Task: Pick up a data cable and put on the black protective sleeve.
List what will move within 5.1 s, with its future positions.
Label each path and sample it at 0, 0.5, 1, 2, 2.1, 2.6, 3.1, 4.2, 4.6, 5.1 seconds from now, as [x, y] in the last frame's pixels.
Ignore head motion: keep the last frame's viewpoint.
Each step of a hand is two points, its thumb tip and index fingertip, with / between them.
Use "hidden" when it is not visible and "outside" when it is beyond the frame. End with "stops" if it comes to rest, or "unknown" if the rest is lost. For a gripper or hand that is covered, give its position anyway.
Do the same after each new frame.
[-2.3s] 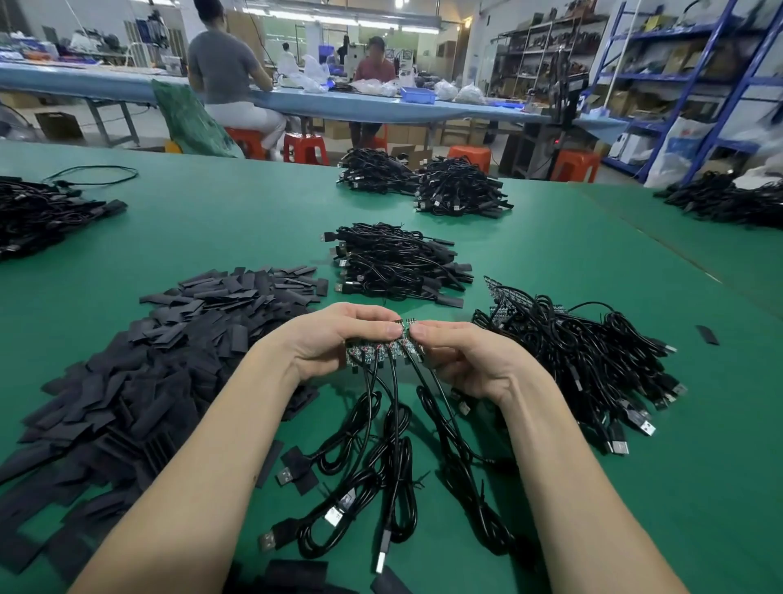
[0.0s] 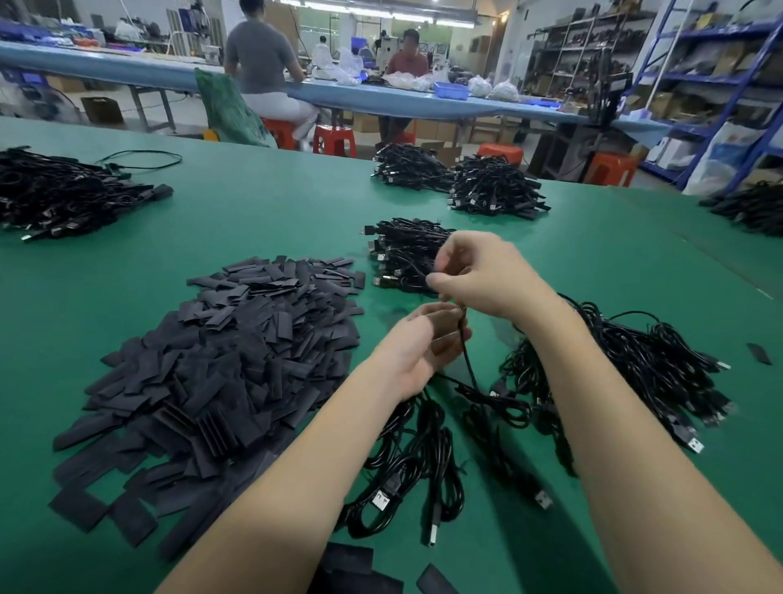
black coiled USB cable: [487, 431] [478, 441] [481, 443] [463, 419] [455, 414] [453, 412] [454, 410] [445, 349] [473, 251] [465, 266]
black protective sleeve: hidden [515, 270] [515, 287] [511, 291] [511, 291] [507, 293] [491, 296] [493, 295] [504, 267] hidden
left hand: [459, 318]/[457, 309] [475, 312]/[478, 309] [473, 317]/[480, 310] [477, 316]/[472, 302] [479, 314]/[479, 300] [482, 315]/[484, 304] [482, 315]/[478, 301] [471, 282]/[481, 295] [480, 263]/[473, 261] [463, 297]/[459, 275]
right hand: [433, 277]/[438, 272] [508, 283]/[507, 266] [514, 300]/[508, 283] [510, 298]/[500, 286] [513, 296]/[501, 288] [502, 298]/[494, 287] [496, 296]/[487, 274] [519, 262]/[523, 262] [458, 333]/[464, 336] [435, 376]/[441, 372]

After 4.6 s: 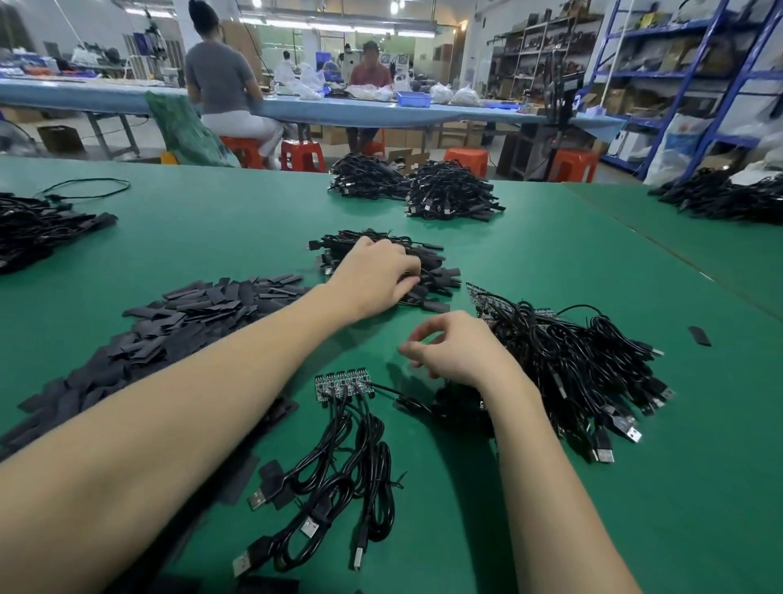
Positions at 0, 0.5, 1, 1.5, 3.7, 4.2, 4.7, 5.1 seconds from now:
black coiled USB cable: [414, 260] [407, 275] hidden hidden hidden hidden hidden hidden
black coiled USB cable: [445, 408] [446, 412] [442, 399] [444, 405] [437, 397] [410, 407] [407, 412] [405, 421]
black coiled USB cable: [378, 492] [378, 492] [393, 453] [391, 468] [393, 483] stops
bunch of USB cables on a circuit strip: [328, 472] [328, 472] [349, 434] [349, 443] [350, 450] stops
black protective sleeve: hidden hidden hidden hidden [356, 283] [442, 302] [444, 302] [444, 314]
left hand: [420, 271]/[416, 269] [407, 306]/[403, 285] [393, 324]/[388, 314] [391, 329]/[403, 319] [406, 325]/[402, 315] [405, 319]/[405, 314] [403, 323]/[406, 318] [406, 336]/[404, 330]
right hand: [399, 344]/[407, 346] [377, 390]/[383, 385] [397, 315]/[400, 320] [394, 313]/[391, 325] [350, 293]/[365, 293] [428, 313]/[435, 300] [430, 310]/[436, 298] [431, 325]/[435, 306]

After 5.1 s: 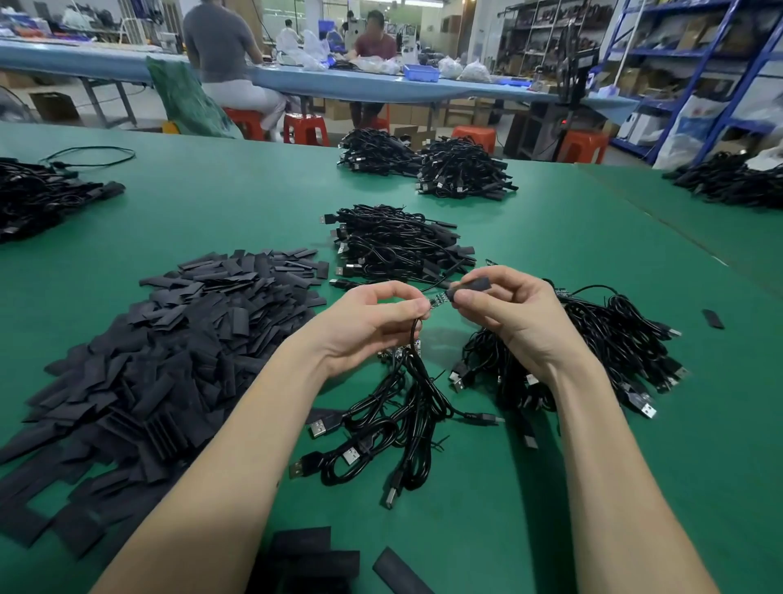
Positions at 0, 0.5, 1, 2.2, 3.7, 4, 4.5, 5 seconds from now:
black coiled USB cable: [428, 392] [429, 391] [432, 384] [434, 384] [436, 371] [434, 360] [425, 247] [423, 253]
black protective sleeve: [470, 287] [452, 291] [472, 288] [472, 289] [443, 288] [447, 279] [476, 229] hidden
left hand: [429, 309]/[426, 303] [432, 309]/[429, 301] [445, 316]/[438, 297] [446, 314]/[447, 304] [441, 307]/[436, 298] [444, 302]/[433, 289] [412, 254]/[414, 239] [408, 267]/[408, 258]
right hand: [458, 298]/[460, 279] [434, 312]/[442, 290] [467, 289]/[462, 287] [464, 286]/[459, 287] [445, 285]/[450, 267] [448, 278]/[458, 262] [486, 266]/[481, 269] [457, 298]/[454, 295]

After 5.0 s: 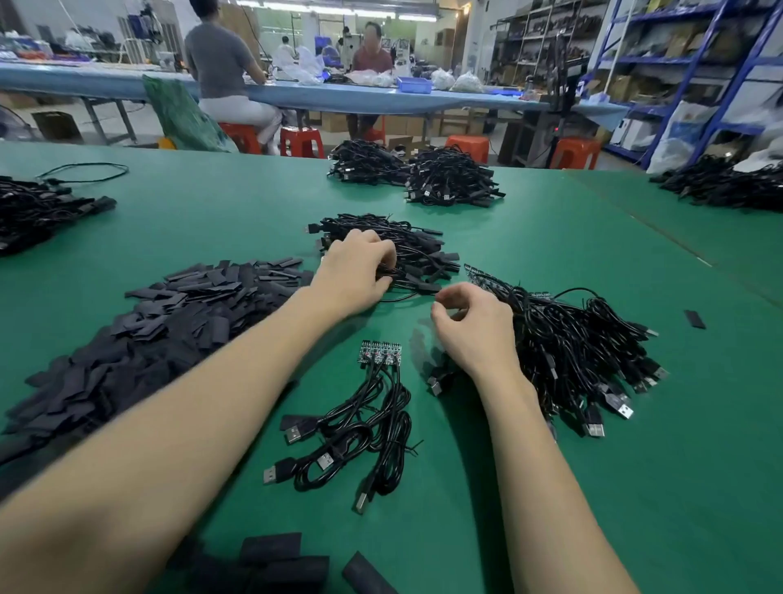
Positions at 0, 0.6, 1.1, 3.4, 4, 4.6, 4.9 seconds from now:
black coiled USB cable: [390, 454] [393, 442] [408, 418] [402, 402] stops
bunch of USB cables on a circuit strip: [355, 421] [355, 422] [359, 404] [362, 418] stops
black protective sleeve: hidden hidden hidden [381, 251] [397, 306] [418, 283] [423, 276]
left hand: [389, 275]/[389, 265] [387, 317]/[370, 321] [379, 303]/[376, 294] [375, 313]/[376, 302] [379, 305]/[381, 296] [388, 305]/[385, 295] [387, 309]/[374, 299]
right hand: [436, 304]/[434, 301] [377, 351]/[384, 333] [382, 298]/[386, 301] [376, 256]/[364, 258] [389, 320]/[389, 302] [416, 290]/[420, 277] [419, 287]/[421, 275]

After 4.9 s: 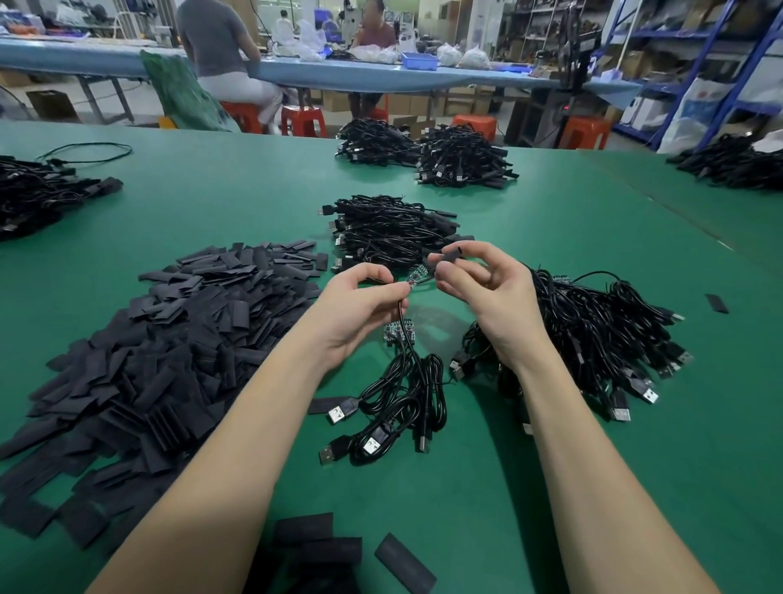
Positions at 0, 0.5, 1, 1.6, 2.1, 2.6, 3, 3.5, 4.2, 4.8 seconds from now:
black coiled USB cable: [429, 392] [429, 398] [426, 411] [424, 395] [425, 395] [425, 391] [427, 385] [433, 371] [416, 213] hidden
black protective sleeve: [445, 258] [443, 260] [429, 282] [459, 280] [456, 283] [451, 285] [444, 278] [449, 273] [462, 212] hidden
left hand: [408, 292]/[395, 282] [407, 296]/[392, 283] [410, 307]/[391, 294] [428, 312]/[427, 296] [432, 312]/[436, 303] [434, 308]/[427, 299] [435, 306]/[428, 296] [442, 303]/[427, 294] [430, 203]/[430, 203] [403, 302]/[402, 303]
right hand: [441, 270]/[444, 257] [442, 270]/[440, 256] [431, 291]/[425, 277] [452, 285]/[447, 282] [445, 291]/[438, 289] [437, 291]/[431, 291] [446, 271]/[444, 256] [457, 262]/[459, 250] [446, 303]/[445, 289] [446, 287]/[452, 324]

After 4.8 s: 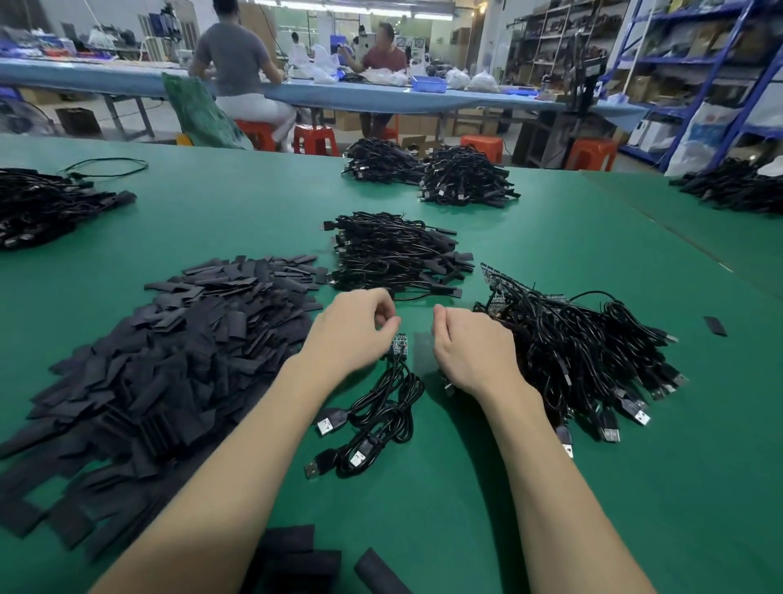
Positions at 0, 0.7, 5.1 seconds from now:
black coiled USB cable: [403, 402] [402, 395] [410, 373]
bunch of USB cables on a circuit strip: [374, 416] [372, 410] [366, 434]
left hand: [397, 317]/[396, 318] [385, 309]/[382, 302] [420, 308]/[416, 303]
right hand: [439, 304]/[445, 340] [399, 320]/[404, 310] [334, 259]/[359, 252]

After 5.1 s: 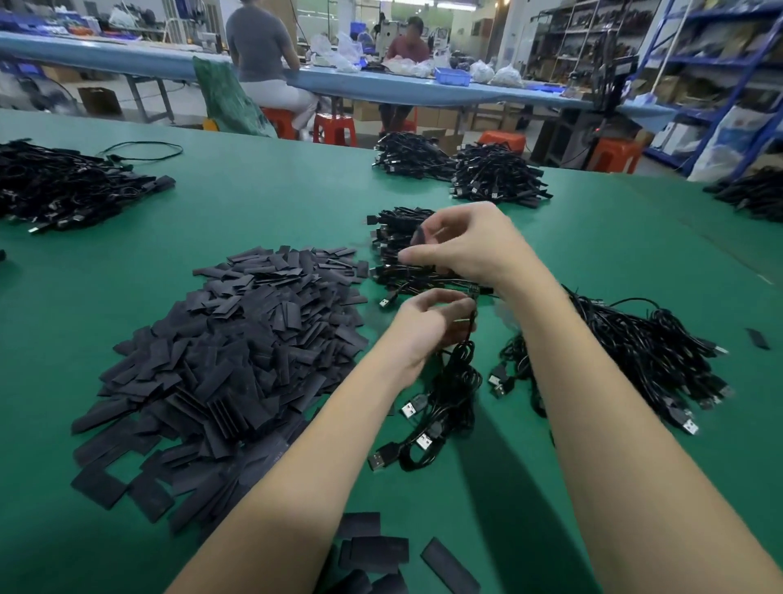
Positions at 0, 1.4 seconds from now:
black protective sleeve: [418, 239] [514, 293]
left hand: [470, 306]/[467, 301] [478, 308]/[482, 307]
right hand: [395, 255]/[420, 249] [495, 297]/[509, 290]

